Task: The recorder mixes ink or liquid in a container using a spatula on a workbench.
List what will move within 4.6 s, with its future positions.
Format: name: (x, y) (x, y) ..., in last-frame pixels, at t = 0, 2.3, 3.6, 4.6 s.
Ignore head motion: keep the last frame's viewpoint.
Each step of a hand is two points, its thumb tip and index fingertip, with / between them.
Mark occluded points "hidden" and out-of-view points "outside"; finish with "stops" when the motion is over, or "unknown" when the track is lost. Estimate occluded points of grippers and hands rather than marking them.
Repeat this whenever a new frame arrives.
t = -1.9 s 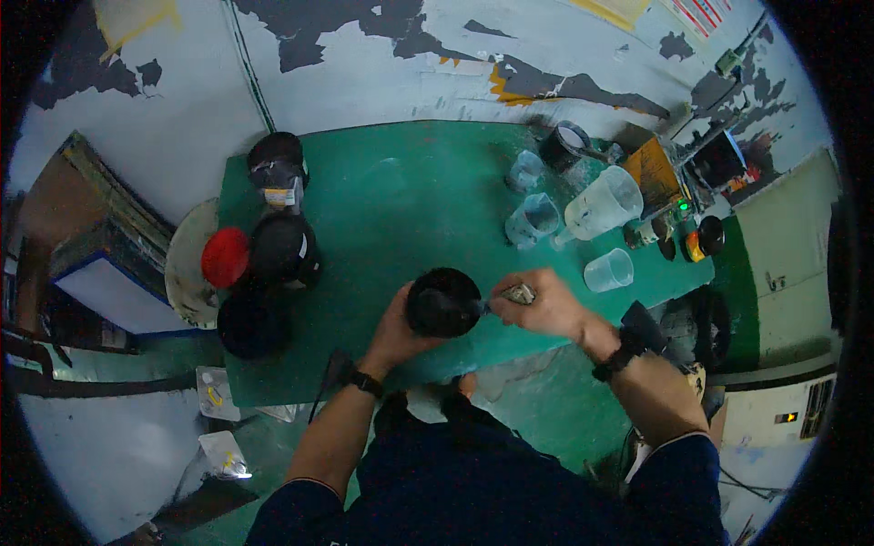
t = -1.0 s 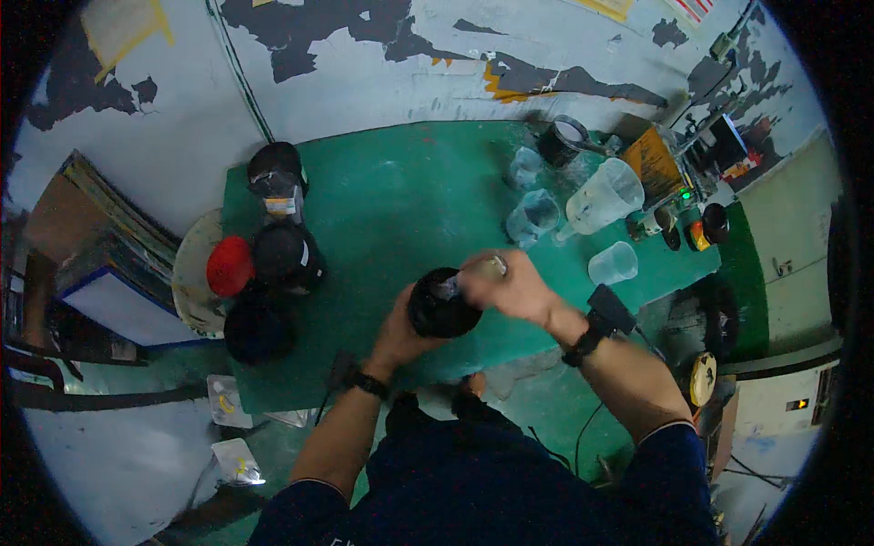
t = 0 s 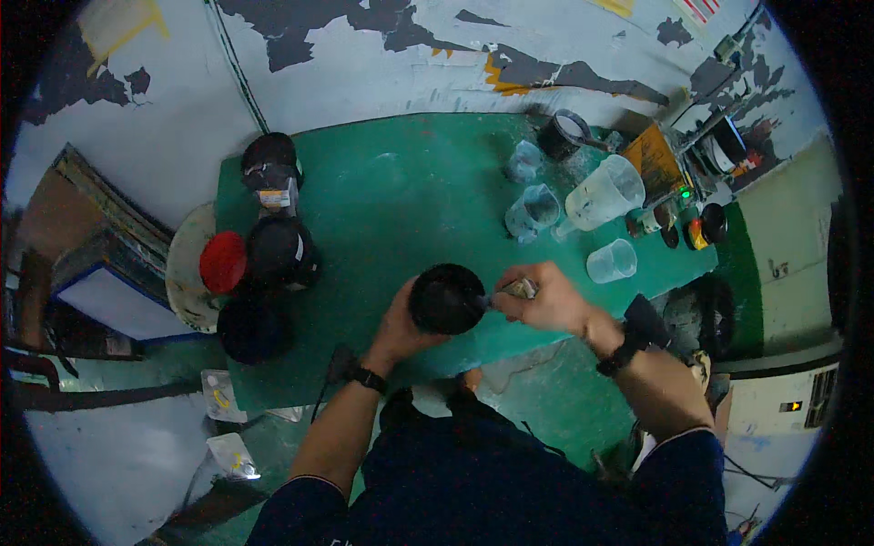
metal mixing spatula: (501, 293) (493, 280) (472, 300) (487, 282)
left hand: (451, 334)/(428, 277) (438, 335)/(427, 269) (449, 331)/(412, 283) (438, 337)/(409, 280)
right hand: (495, 302)/(501, 298) (483, 292)/(484, 278) (460, 313)/(464, 305) (485, 301)/(481, 287)

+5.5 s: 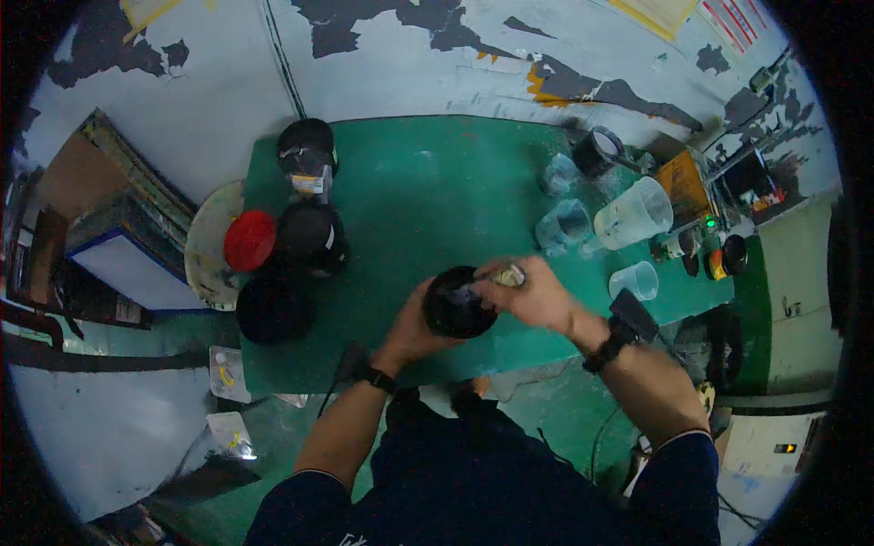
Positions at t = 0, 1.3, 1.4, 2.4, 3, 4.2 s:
metal mixing spatula: (489, 283) (516, 282) (517, 281) (478, 274) (461, 290) (509, 292)
right hand: (480, 292)/(484, 283) (508, 273)/(515, 255) (511, 269)/(514, 254) (482, 237)/(473, 261) (469, 266)/(463, 288) (513, 261)/(512, 286)

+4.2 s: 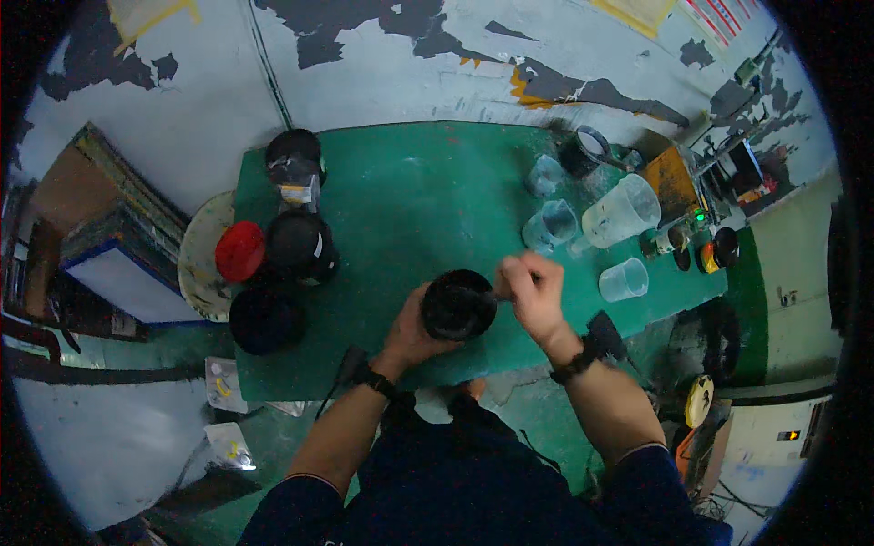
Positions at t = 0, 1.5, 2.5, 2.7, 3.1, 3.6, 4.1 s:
black round ink container: (457, 306) (452, 304) (455, 304) (442, 302) (445, 304) (448, 305) (440, 303)
right hand: (499, 262)/(499, 287) (495, 264)/(494, 289) (496, 250)/(492, 272) (466, 270)/(464, 291) (482, 250)/(474, 275) (466, 259)/(458, 277) (462, 269)/(460, 287)

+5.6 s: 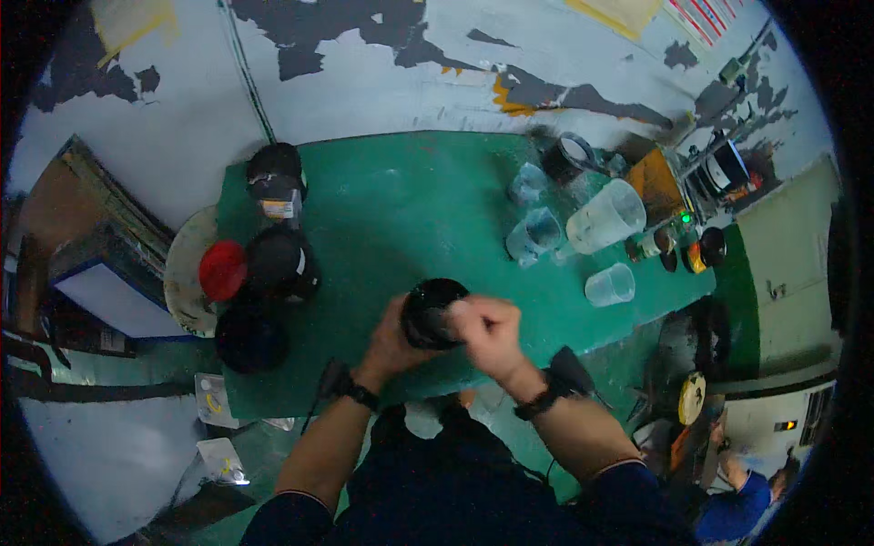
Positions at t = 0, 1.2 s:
metal mixing spatula: (445, 321) (455, 281)
right hand: (455, 298)/(456, 317) (466, 247)/(459, 272)

